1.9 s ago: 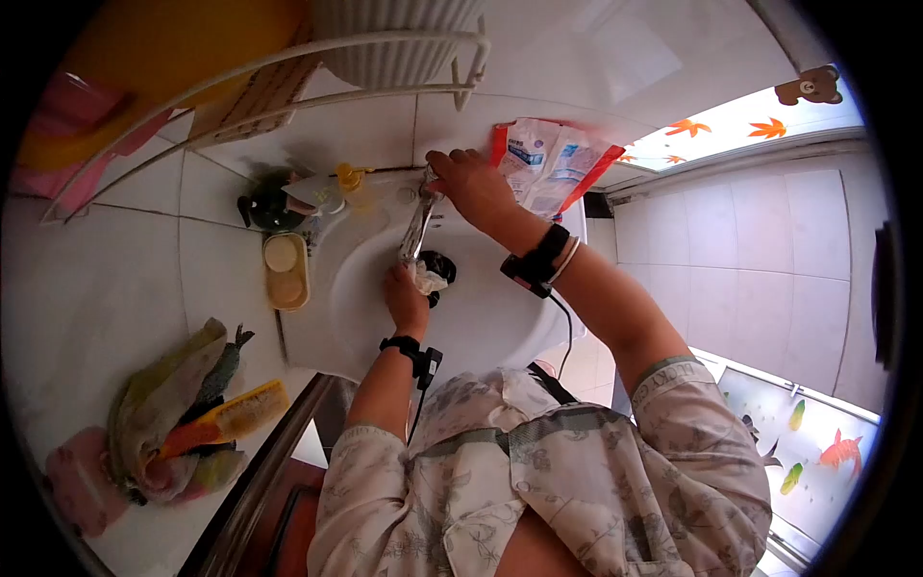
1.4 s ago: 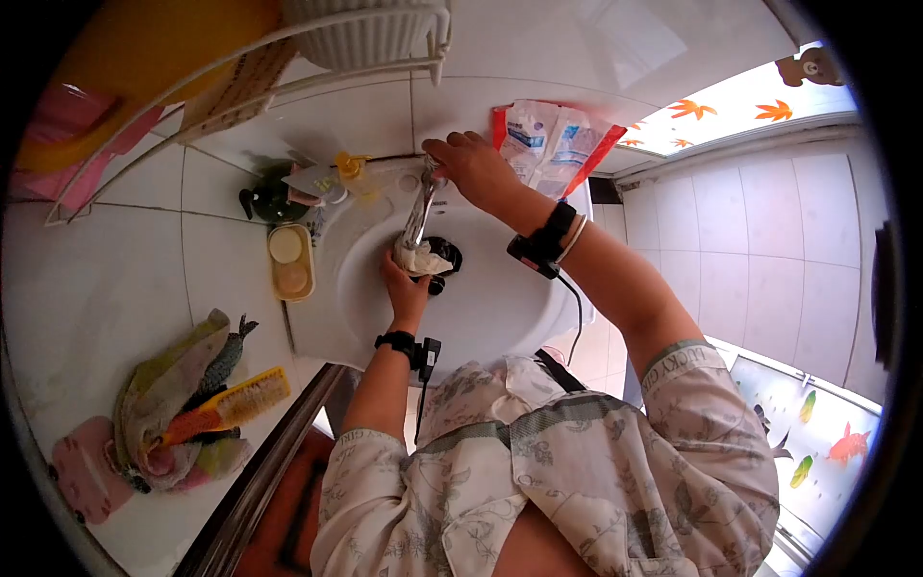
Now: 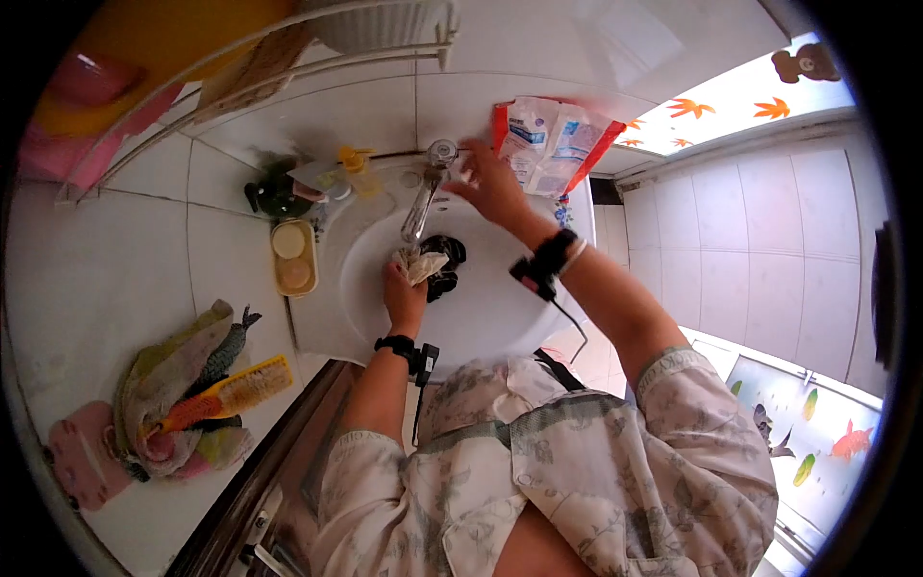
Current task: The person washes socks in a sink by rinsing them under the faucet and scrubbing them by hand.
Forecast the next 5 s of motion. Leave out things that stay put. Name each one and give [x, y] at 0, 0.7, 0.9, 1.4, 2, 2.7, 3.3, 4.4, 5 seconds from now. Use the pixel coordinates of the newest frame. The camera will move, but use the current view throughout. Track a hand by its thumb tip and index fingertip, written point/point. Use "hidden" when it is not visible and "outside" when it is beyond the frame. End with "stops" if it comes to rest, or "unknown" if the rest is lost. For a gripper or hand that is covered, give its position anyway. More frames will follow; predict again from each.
black socks with white stripes: [446, 260] [433, 282] [441, 281] [463, 265] [436, 279] [448, 274] [436, 293] [457, 276] [449, 297]
cream socks: [423, 265] [405, 270] [426, 273] [472, 243] [472, 261] [447, 306] [455, 250] [434, 296] [410, 269]
left hand: [422, 278]/[403, 266] [392, 284]/[384, 277] [433, 286]/[420, 269] [461, 283]/[443, 264] [420, 291]/[418, 282] [435, 287]/[431, 280] [419, 291]/[425, 287] [425, 292]/[424, 284] [420, 301]/[425, 293]
right hand: [452, 185]/[464, 155] [433, 260]/[436, 261] [426, 273]/[434, 258] [497, 240]/[506, 234] [497, 261]/[488, 249] [473, 310]/[456, 293] [455, 280]/[450, 266] [464, 274]/[463, 265] [454, 295]/[458, 280]

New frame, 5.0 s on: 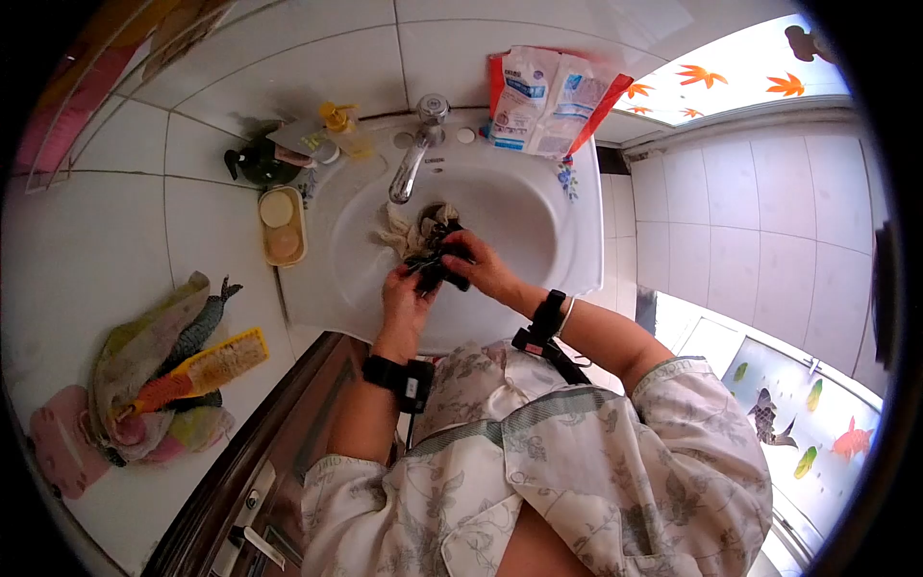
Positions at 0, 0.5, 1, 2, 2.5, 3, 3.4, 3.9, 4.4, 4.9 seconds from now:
black socks with white stripes: [443, 263] [479, 246] [488, 248] [454, 238] [456, 255] [454, 260] [451, 254] [439, 244] [413, 224] [416, 211]
cream socks: [402, 234] [415, 225] [371, 264] [392, 262] stops
left hand: [413, 268]/[418, 259] [429, 252]/[430, 226] [376, 276]/[366, 271] [424, 224]/[447, 221] [429, 237]/[443, 236] [431, 235]/[452, 233] [427, 237]/[447, 240] [437, 240]/[434, 239] [398, 214]/[400, 210] [392, 194]/[403, 185]
right hand: [448, 260]/[453, 245] [494, 258]/[496, 243] [497, 255]/[507, 245] [481, 247]/[485, 227] [443, 238]/[453, 240] [443, 246]/[453, 252] [438, 246]/[441, 251] [450, 228]/[447, 239] [414, 120]/[457, 116] [427, 122]/[449, 107]

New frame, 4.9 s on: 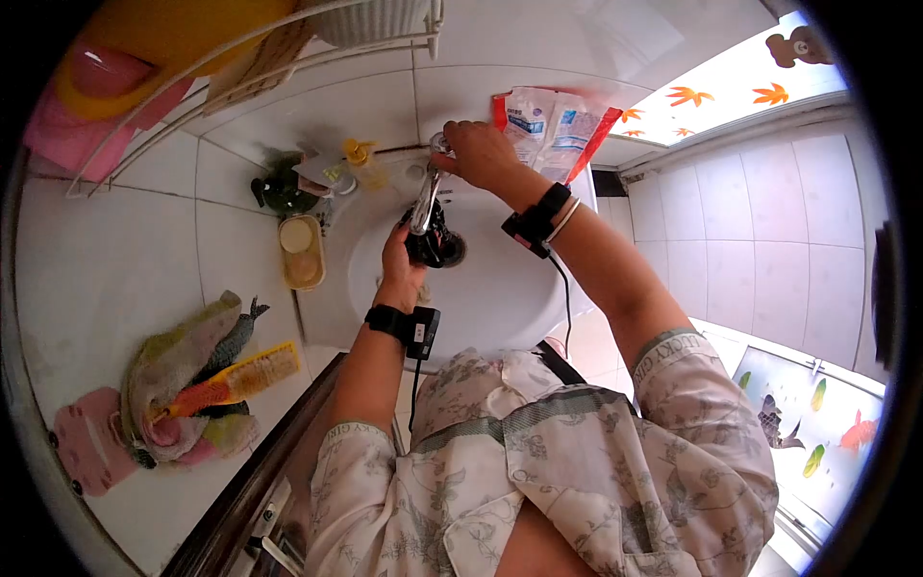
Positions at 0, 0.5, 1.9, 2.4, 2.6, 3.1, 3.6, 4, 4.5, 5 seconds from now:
black socks with white stripes: [428, 239] [418, 250] [447, 282] [450, 282] [450, 283] [450, 287] [458, 283] [442, 283] [456, 283] [466, 286]
left hand: [406, 223]/[415, 215] [395, 237]/[406, 231] [431, 276]/[436, 266] [433, 276]/[444, 267] [435, 278]/[444, 270] [437, 282]/[444, 272] [439, 278]/[448, 269] [421, 267]/[436, 264] [439, 268]/[453, 267] [450, 268]/[455, 270]
right hand: [439, 157]/[457, 143] [440, 160]/[457, 144] [527, 268]/[545, 202] [536, 288]/[580, 217] [534, 294]/[583, 222] [524, 313]/[587, 239] [482, 251]/[483, 232] [445, 275]/[445, 272] [443, 264]/[447, 270] [459, 252]/[456, 259]

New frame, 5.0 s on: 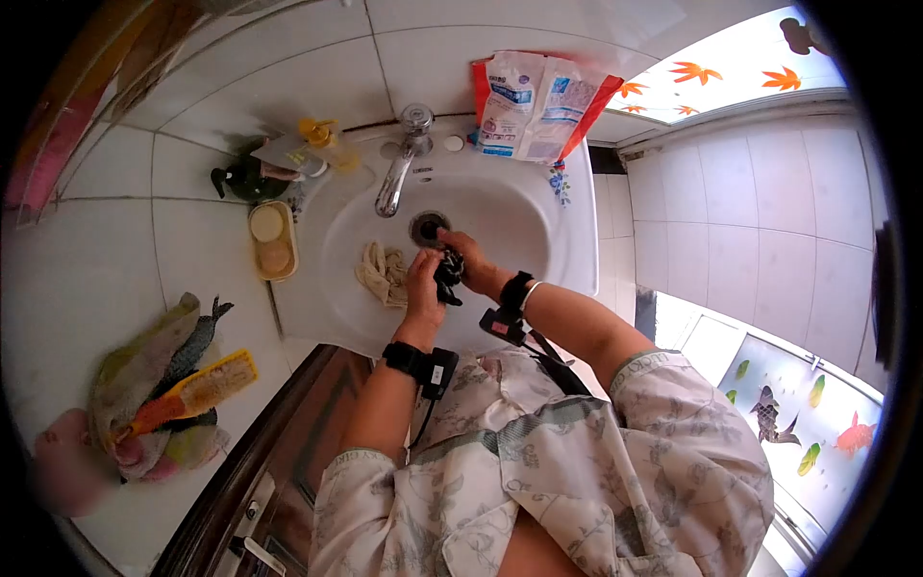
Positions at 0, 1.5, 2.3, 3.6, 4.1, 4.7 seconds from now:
black socks with white stripes: [448, 273] [424, 262] [430, 261] [438, 269] [424, 274] [439, 274]
left hand: [430, 253]/[435, 255] [403, 247]/[420, 241] [420, 251]/[435, 249] [409, 254]/[430, 248] [406, 251]/[431, 246] [415, 252]/[432, 251]
right hand: [440, 235]/[438, 242] [432, 257]/[436, 239] [419, 263]/[422, 257] [429, 244]/[433, 250] [421, 262]/[426, 261] [428, 242]/[436, 249]

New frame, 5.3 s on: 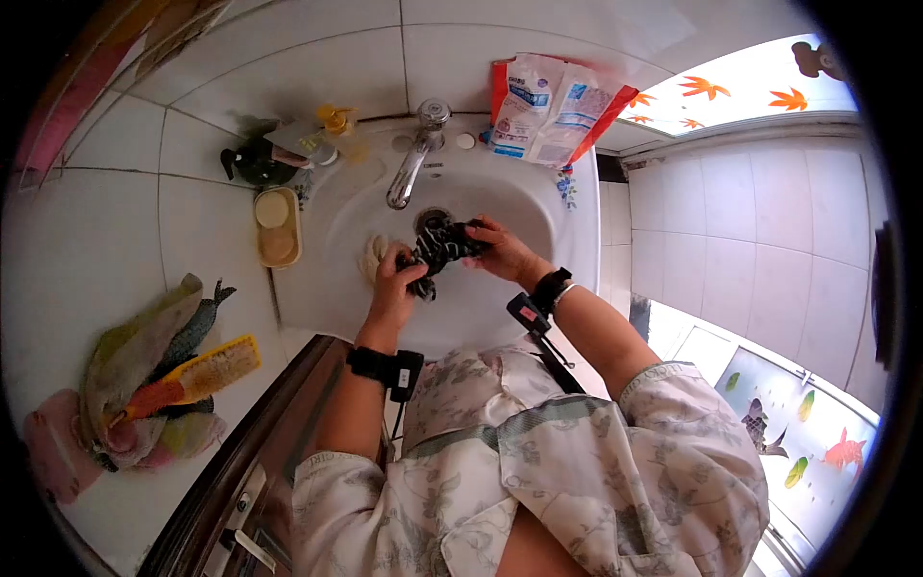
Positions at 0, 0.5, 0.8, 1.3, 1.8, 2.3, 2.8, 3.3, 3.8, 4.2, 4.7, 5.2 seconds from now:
black socks with white stripes: [440, 248] [455, 244] [457, 239] [479, 227] [448, 257] [456, 255] [449, 274] [451, 263] [447, 246] [438, 252] [435, 244] [437, 254]
left hand: [418, 257]/[414, 255] [395, 269]/[401, 279] [392, 279]/[390, 285] [390, 266]/[393, 271] [426, 266]/[428, 247] [463, 273]/[459, 253] [435, 272]/[436, 258] [424, 262]/[423, 249] [447, 271]/[436, 256] [445, 271]/[431, 253] [430, 262]/[424, 249] [450, 279]/[435, 267]
right hand: [473, 227]/[461, 225] [503, 194]/[501, 198] [506, 199]/[503, 203] [508, 212]/[506, 209] [496, 243]/[476, 223] [493, 227]/[465, 214] [490, 236]/[472, 220] [463, 286]/[454, 273] [462, 265]/[456, 251] [459, 266]/[465, 260] [464, 257]/[464, 253] [468, 255]/[466, 252]

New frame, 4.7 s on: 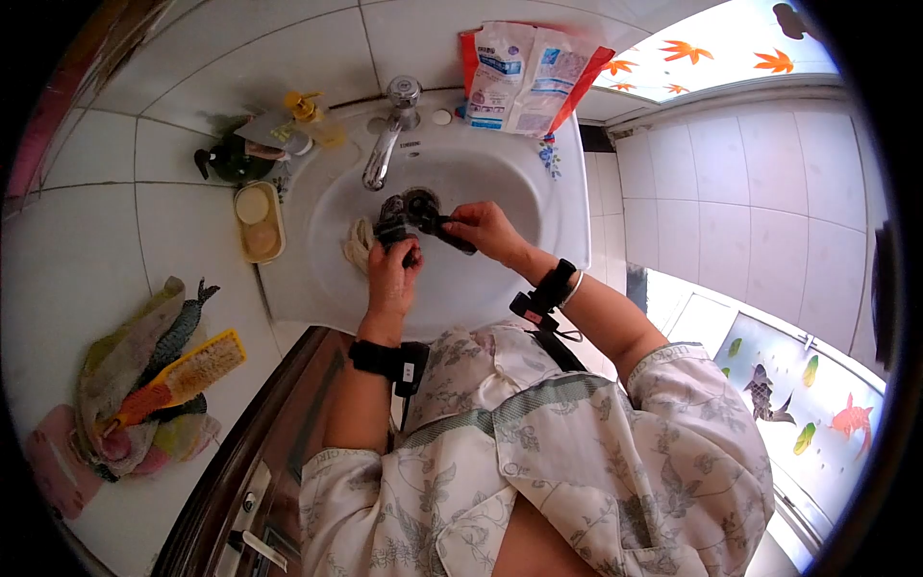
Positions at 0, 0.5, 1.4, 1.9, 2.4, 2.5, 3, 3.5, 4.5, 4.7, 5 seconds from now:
black socks with white stripes: [417, 224] [420, 233] [412, 227] [412, 228] [426, 248] [426, 244] [429, 248] [403, 240] [410, 240] [425, 256] [430, 262]
left hand: [413, 242]/[406, 230] [435, 257]/[419, 247] [424, 248]/[412, 236] [424, 240]/[421, 226] [409, 262]/[407, 258] [394, 249]/[395, 247] [409, 229]/[421, 224] [407, 228]/[421, 225] [416, 223]/[433, 218] [409, 222]/[430, 219] [410, 226]/[428, 225]
right hand: [448, 234]/[448, 230] [451, 231]/[449, 228] [453, 236]/[446, 227] [445, 246]/[435, 238] [438, 204]/[433, 206] [438, 210]/[438, 211] [407, 217]/[415, 218] [406, 222]/[412, 221] [403, 232]/[411, 232] [410, 220]/[416, 219] [406, 222]/[415, 224]

